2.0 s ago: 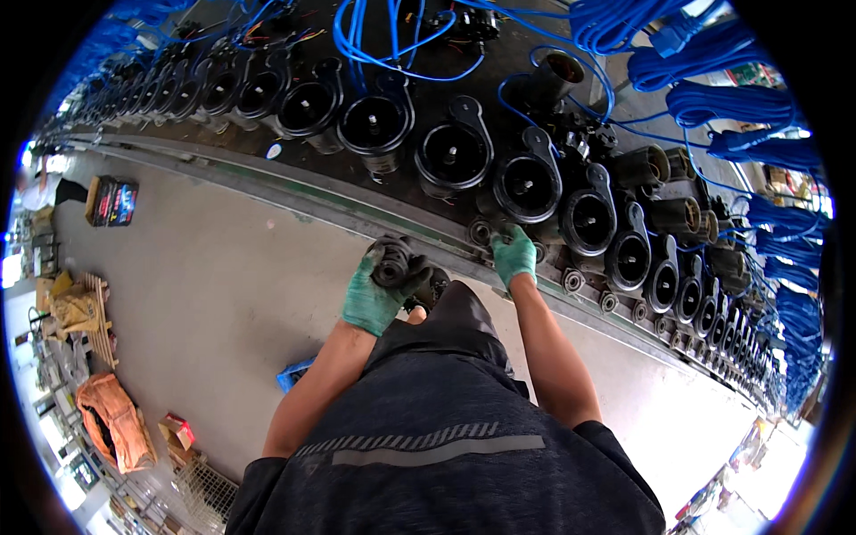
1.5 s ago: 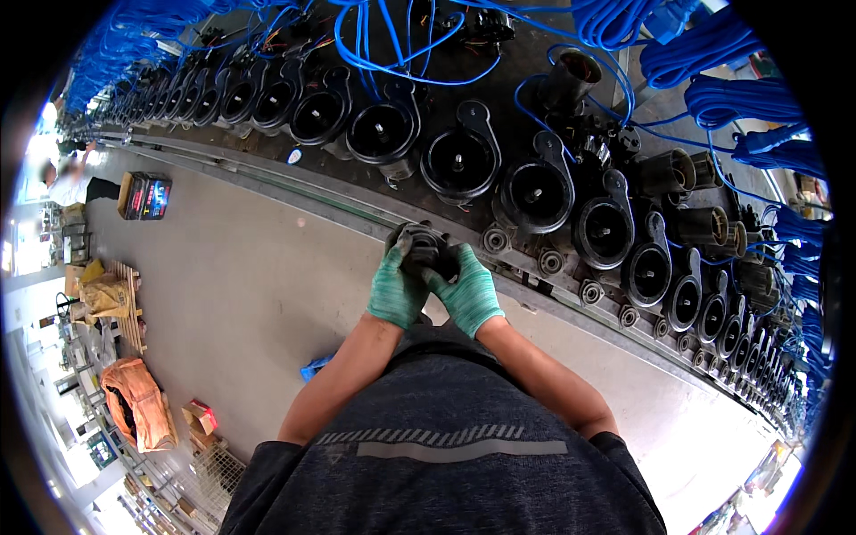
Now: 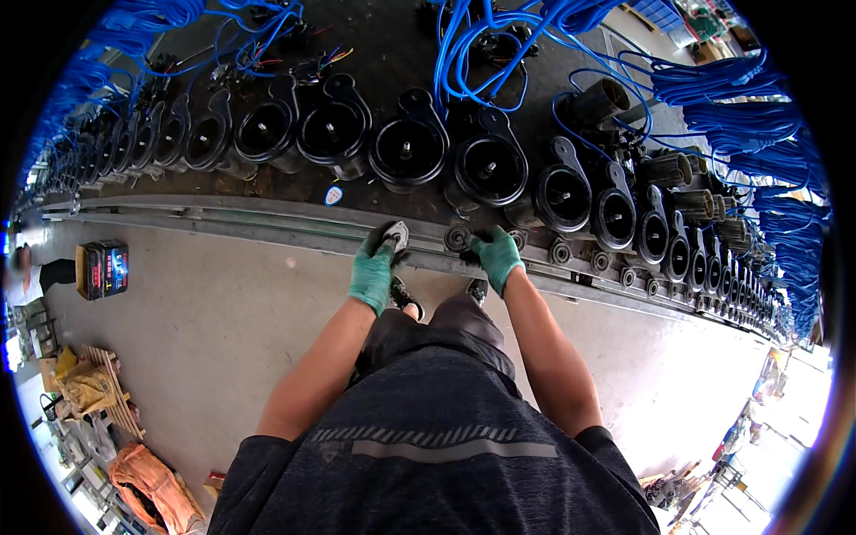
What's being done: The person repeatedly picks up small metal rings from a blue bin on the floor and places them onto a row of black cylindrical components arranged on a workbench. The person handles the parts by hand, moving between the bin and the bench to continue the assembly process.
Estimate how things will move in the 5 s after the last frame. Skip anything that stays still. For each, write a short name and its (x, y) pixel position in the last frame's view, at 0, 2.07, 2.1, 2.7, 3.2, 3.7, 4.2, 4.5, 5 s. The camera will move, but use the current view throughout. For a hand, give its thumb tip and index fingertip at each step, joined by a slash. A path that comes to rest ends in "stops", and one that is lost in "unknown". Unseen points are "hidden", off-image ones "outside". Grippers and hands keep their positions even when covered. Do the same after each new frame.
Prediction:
stack of dark metal rings: hidden hidden hidden hidden hidden hidden (369, 391) (384, 431) (389, 440)
left hand: (393, 242)/(395, 226) (497, 451)/(496, 450) (488, 455)/(488, 453) (410, 452)/(407, 449) (382, 416)/(381, 415) (374, 420)/(372, 419) (382, 419)/(382, 414) (389, 440)/(376, 428) (393, 443)/(384, 435)
right hand: (468, 239)/(470, 233) (386, 360)/(380, 356) (385, 364)/(379, 360) (358, 415)/(352, 415) (360, 389)/(354, 392) (363, 383)/(360, 389) (369, 390)/(366, 390) (386, 427)/(379, 426) (357, 424)/(358, 417)

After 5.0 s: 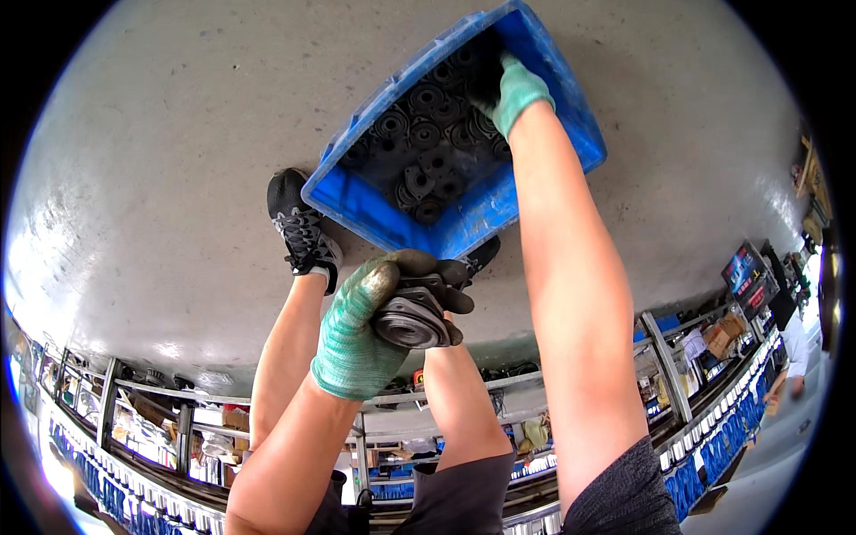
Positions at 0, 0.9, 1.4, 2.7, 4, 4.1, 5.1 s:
stack of dark metal rings: (412, 314) (425, 289) (428, 288) (426, 287) (397, 347) (449, 442) (684, 485)
stack of dark metal rings: hidden hidden hidden (427, 132) (573, 410) (587, 508) outside
left hand: (376, 269)/(431, 255) (394, 243)/(440, 233) (400, 241)/(443, 231) (402, 238)/(442, 230) (363, 302)/(425, 292) (435, 412)/(479, 395) (694, 480)/(685, 482)
right hand: (502, 51)/(492, 58) (462, 62)/(483, 38) (442, 72)/(455, 42) (409, 137)/(452, 85) (610, 428)/(576, 337) (602, 519)/(594, 460) outside

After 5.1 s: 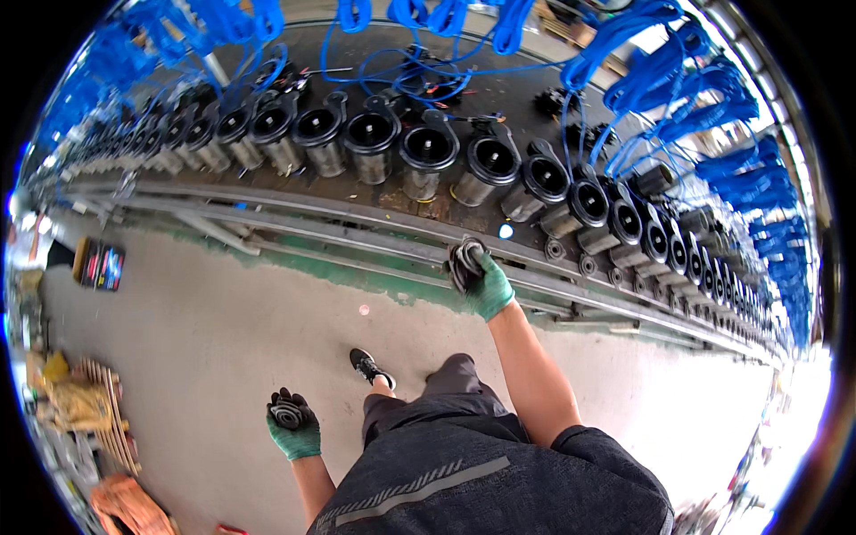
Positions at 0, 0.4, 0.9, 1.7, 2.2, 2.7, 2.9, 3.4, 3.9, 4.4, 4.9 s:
stack of dark metal rings: (286, 413) (255, 332) (274, 274) (264, 265) (263, 266) (263, 269) (266, 269) (266, 265) (259, 272) (252, 271) (238, 280)
stack of dark metal rings: (465, 265) (505, 246) (517, 251) (472, 234) (476, 233) (474, 241) (472, 243) (445, 239) (435, 251) (425, 254) (375, 216)
dark metal ring: hidden hidden hidden hidden hidden hidden hidden (445, 227) (428, 216) stops
left hand: (268, 411)/(271, 396) (237, 319)/(247, 308) (259, 256)/(273, 247) (251, 249)/(263, 240) (248, 251)/(261, 242) (249, 253)/(261, 245) (252, 252)/(264, 245) (252, 250)/(265, 242) (245, 258)/(257, 250) (238, 257)/(250, 249) (225, 267)/(236, 258)
right hand: (477, 252)/(475, 252) (517, 236)/(513, 233) (526, 248)/(523, 241) (467, 227)/(477, 224) (475, 236)/(487, 219) (472, 243)/(485, 227) (469, 245)/(483, 230) (448, 236)/(446, 231) (433, 238)/(431, 239) (415, 247)/(418, 238) (368, 214)/(380, 203)

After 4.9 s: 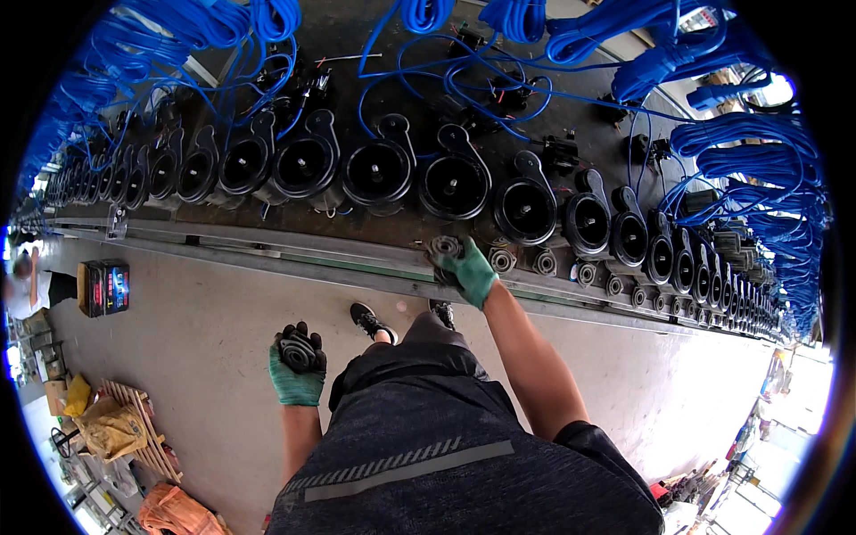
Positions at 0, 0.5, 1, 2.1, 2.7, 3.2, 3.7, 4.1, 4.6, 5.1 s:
stack of dark metal rings: (297, 350) (282, 349) (259, 359) (245, 326) (217, 276) (232, 248) (229, 245) (231, 244) (199, 233) (216, 223)
stack of dark metal rings: (447, 262) (440, 278) (411, 233) (385, 239) (340, 227) (323, 232) stops
left hand: (276, 336)/(288, 326) (263, 336)/(273, 325) (240, 346)/(248, 336) (225, 311)/(237, 301) (203, 259)/(217, 251) (224, 245)/(230, 224) (219, 239)/(228, 224) (212, 236)/(227, 222) (204, 234)/(205, 221) (223, 241)/(212, 214)
right hand: (438, 258)/(445, 239) (432, 275)/(445, 250) (411, 242)/(404, 225) (386, 239)/(386, 219) (348, 240)/(348, 213) (245, 257)/(253, 243) (304, 229)/(309, 220) (244, 249)/(250, 236) (249, 228)/(251, 220) (247, 247)/(253, 233)

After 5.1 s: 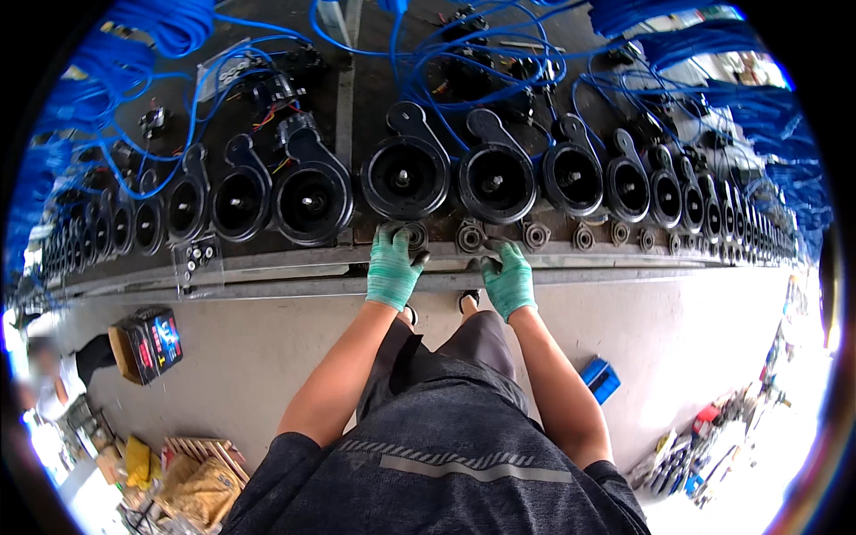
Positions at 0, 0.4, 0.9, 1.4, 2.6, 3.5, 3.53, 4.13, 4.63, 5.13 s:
left hand: (427, 259)/(407, 228) (417, 248)/(397, 218) (465, 296)/(466, 271) (563, 343)/(563, 332) (578, 422)/(576, 417) (589, 408)/(584, 411) (589, 408)/(584, 411) (590, 412)/(584, 416) (585, 402)/(583, 408) (587, 402)/(585, 405)
right hand: (489, 263)/(491, 245) (526, 368)/(529, 357) (491, 470)/(492, 466) (538, 467)/(540, 463) (569, 391)/(574, 380) (570, 399)/(575, 397) (569, 397)/(574, 396) (559, 403)/(563, 396) (585, 404)/(584, 402) (592, 416)/(597, 409)

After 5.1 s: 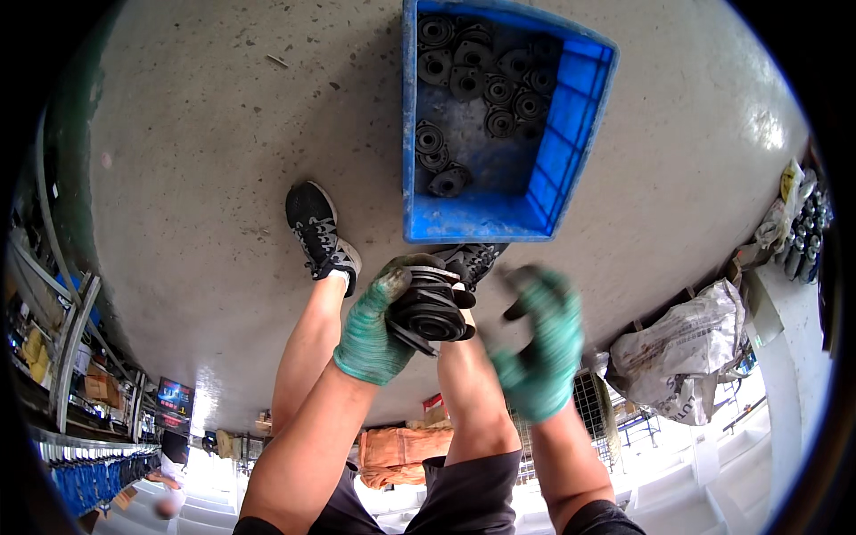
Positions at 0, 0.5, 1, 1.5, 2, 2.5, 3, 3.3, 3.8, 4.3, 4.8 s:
stack of dark metal rings: (429, 308) (429, 309) (442, 307) (447, 307) (445, 306) (445, 308) (442, 305) (435, 298) (438, 297) (430, 294) (431, 287)
stack of dark metal rings: hidden hidden hidden (469, 179) (458, 177) (461, 173) (453, 144) (441, 149) (442, 166) (430, 150) (517, 133)
left hand: (394, 271)/(436, 258) (408, 275)/(439, 256) (422, 272)/(454, 257) (428, 273)/(460, 259) (428, 272)/(457, 257) (428, 271)/(460, 260) (424, 267)/(457, 257) (413, 260)/(445, 252) (415, 259)/(447, 251) (409, 255)/(442, 245) (400, 245)/(438, 237)
right hand: (488, 311)/(510, 265) (452, 189)/(458, 169) (457, 196)/(456, 188) (485, 202)/(474, 184) (484, 176)/(465, 160) (484, 178)/(469, 161) (445, 156)/(457, 132) (431, 162)/(454, 138) (434, 162)/(449, 147) (424, 159)/(453, 130) (513, 128)/(524, 117)

